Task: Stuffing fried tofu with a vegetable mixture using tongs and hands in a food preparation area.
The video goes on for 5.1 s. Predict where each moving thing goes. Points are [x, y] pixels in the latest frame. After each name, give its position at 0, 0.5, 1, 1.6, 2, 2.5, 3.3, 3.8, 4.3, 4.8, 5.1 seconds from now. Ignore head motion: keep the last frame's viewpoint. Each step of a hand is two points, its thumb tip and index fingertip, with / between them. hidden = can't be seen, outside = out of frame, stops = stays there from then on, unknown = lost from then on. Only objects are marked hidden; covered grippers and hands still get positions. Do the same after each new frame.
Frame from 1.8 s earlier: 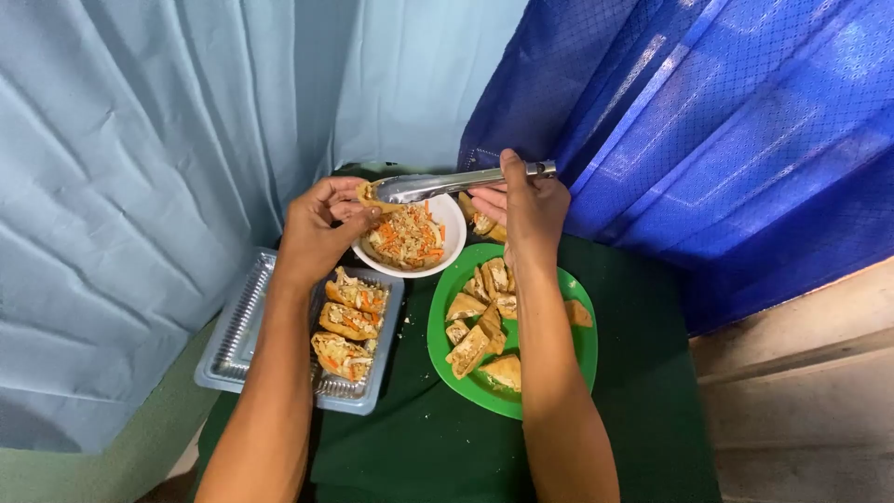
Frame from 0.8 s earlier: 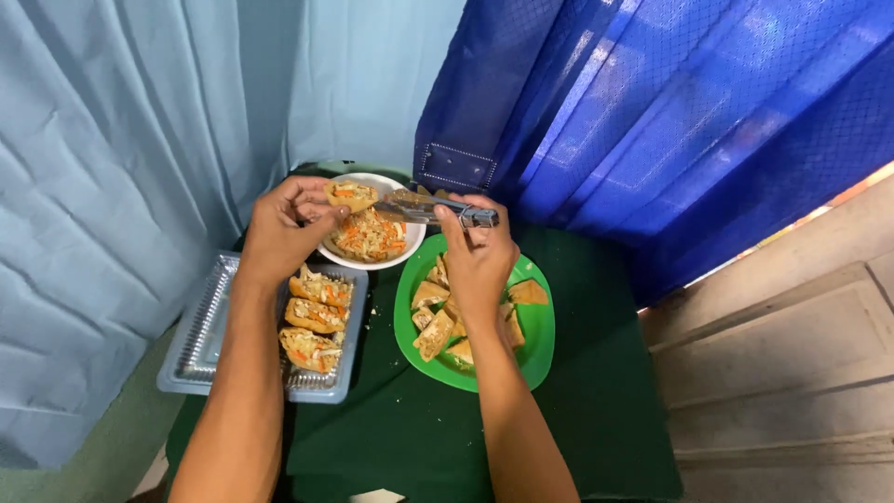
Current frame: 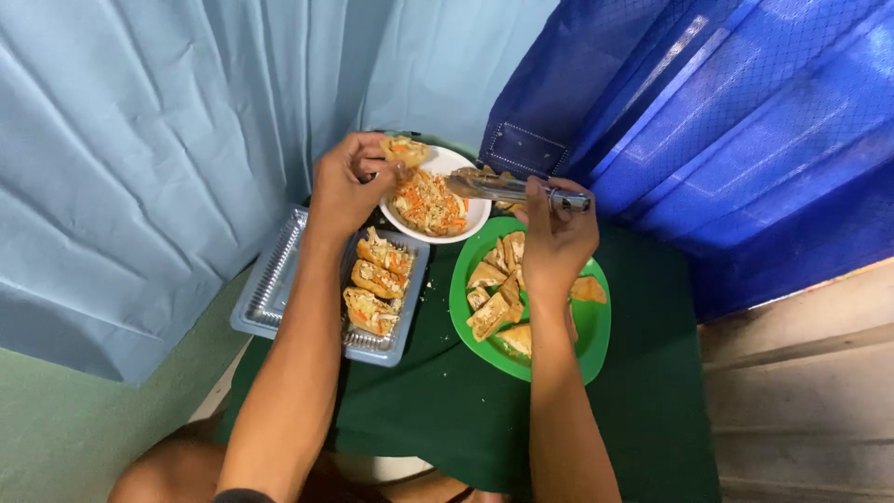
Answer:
metal tongs: [517, 191] [475, 169] [501, 165] [498, 175] [500, 173] [492, 175] [503, 178] [496, 175] [501, 174] [494, 176] [511, 171]
stuffed fried tofu piece: [404, 152] [398, 149] [411, 160] [409, 164] [415, 166] [413, 166] [411, 167] [413, 167] stops
left hand: [401, 169]/[391, 144] [396, 166]/[384, 143] [406, 180]/[397, 149] [408, 183]/[400, 151] stops
right hand: [539, 184]/[548, 182] [485, 157]/[503, 162] [537, 167]/[549, 163] [554, 168]/[549, 176] [560, 168]/[556, 175] [545, 169]/[547, 173] [553, 168]/[553, 175] [544, 168]/[550, 172] [552, 165]/[554, 168] [524, 170]/[538, 170] [550, 170]/[559, 168]

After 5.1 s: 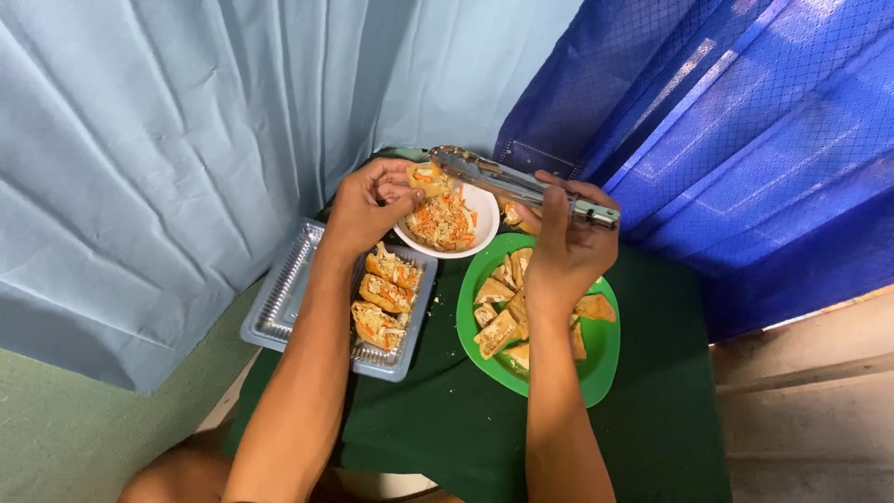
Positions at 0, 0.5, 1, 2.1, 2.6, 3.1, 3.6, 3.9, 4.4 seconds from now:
metal tongs: [521, 187] [524, 187] [513, 181] [505, 203] [518, 200] [510, 201] [523, 179] [513, 189] [541, 190]
right hand: [559, 186]/[568, 185] [558, 190]/[573, 184] [560, 179]/[567, 177] [517, 193]/[531, 194] [538, 188]/[552, 189] [537, 188]/[546, 187] [571, 184]/[578, 177] [569, 188]/[560, 196] [599, 183]/[594, 191]

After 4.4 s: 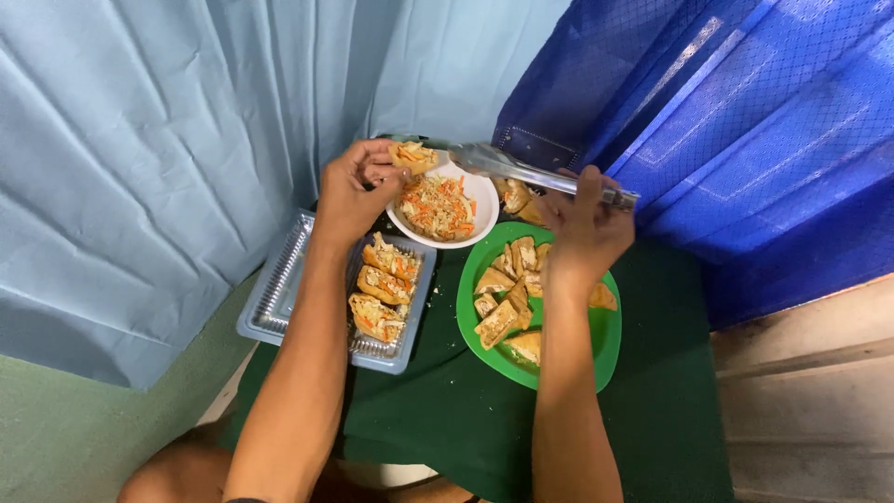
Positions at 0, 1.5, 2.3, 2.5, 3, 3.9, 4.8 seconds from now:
metal tongs: [541, 177] [514, 181] [504, 195] [527, 192] [516, 175] [516, 198] [537, 179]
stuffed fried tofu piece: [412, 158] [423, 172] [417, 165] [418, 167] [423, 170] [416, 161] [429, 170]
left hand: [405, 178]/[395, 148] [420, 193]/[414, 161] [411, 184]/[403, 156] [412, 186]/[405, 158] [413, 189]/[409, 157] [411, 180]/[400, 152] [418, 190]/[412, 160]
right hand: [600, 169]/[595, 178] [573, 175]/[571, 182] [514, 181]/[529, 183] [557, 176]/[564, 180] [573, 170]/[573, 171] [537, 179]/[545, 184] [598, 168]/[597, 176]

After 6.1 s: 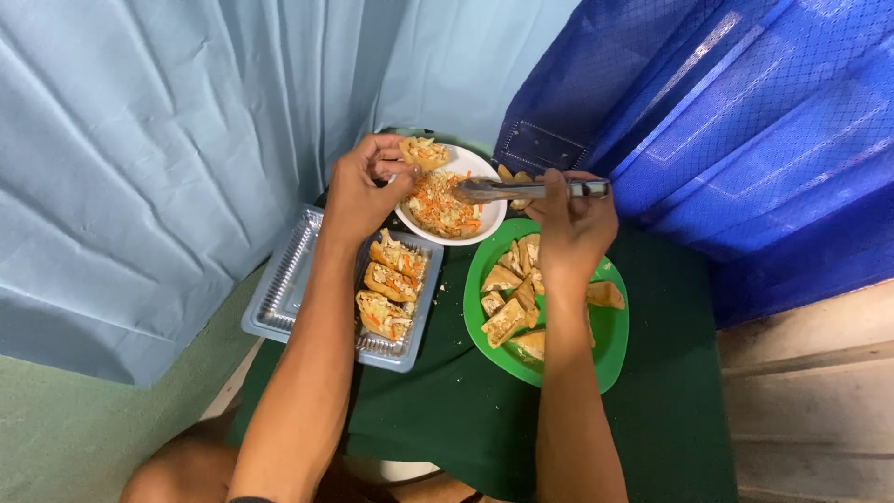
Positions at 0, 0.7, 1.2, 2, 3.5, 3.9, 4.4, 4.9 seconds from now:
metal tongs: [529, 190] [536, 170] [514, 178] [506, 196] [509, 177] [504, 181] [515, 181] [523, 177]
stuffed fried tofu piece: [423, 154] [435, 161] [430, 166] [424, 158] [433, 169] [429, 167] [424, 159] [439, 166]
right hand: [557, 174]/[562, 177] [593, 170]/[597, 169] [577, 172]/[566, 185] [519, 178]/[536, 183] [573, 175]/[557, 190] [561, 180]/[537, 196] [577, 181]/[555, 197] [585, 179]/[563, 198]

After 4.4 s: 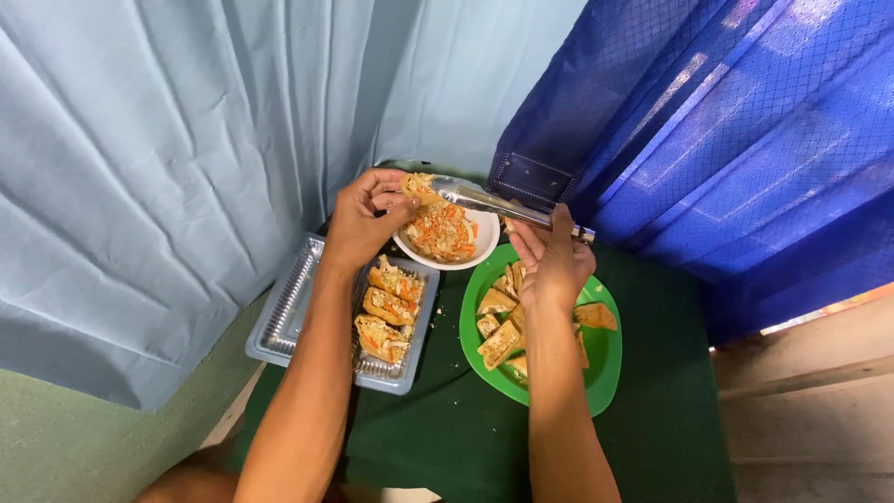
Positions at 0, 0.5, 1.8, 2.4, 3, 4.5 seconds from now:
metal tongs: [508, 208] [516, 204] [512, 210] [502, 217] [527, 218] [539, 207]
right hand: [567, 207]/[548, 223] [575, 205]/[555, 223] [533, 188]/[549, 199] [522, 199]/[530, 206] [543, 209]/[558, 209] [592, 208]/[597, 206]

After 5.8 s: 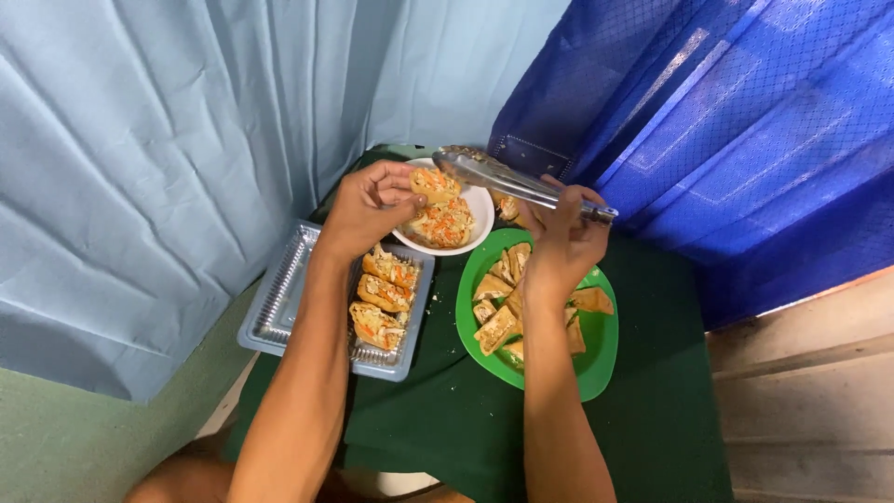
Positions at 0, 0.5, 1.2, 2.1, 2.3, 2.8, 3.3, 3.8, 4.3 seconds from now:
metal tongs: [522, 186] [533, 184] [501, 198] [533, 191] [528, 190] [513, 199] [536, 188] [500, 200] [501, 199]
stuffed fried tofu piece: [434, 184] [434, 184] [432, 194] [421, 170] [423, 175] [416, 175] [427, 179] [425, 187] [424, 186]
left hand: [422, 205]/[417, 174] [420, 206]/[415, 174] [421, 206]/[418, 174] [409, 191]/[401, 160] [411, 197]/[404, 165] [412, 194]/[404, 165] [411, 203]/[408, 162] [414, 204]/[413, 167] [414, 204]/[413, 169]
right hand: [581, 186]/[580, 190] [592, 191]/[593, 194] [555, 194]/[531, 210] [593, 192]/[590, 200] [590, 192]/[585, 196] [554, 201]/[566, 196] [598, 195]/[601, 191] [558, 199]/[536, 213] [562, 194]/[542, 211]

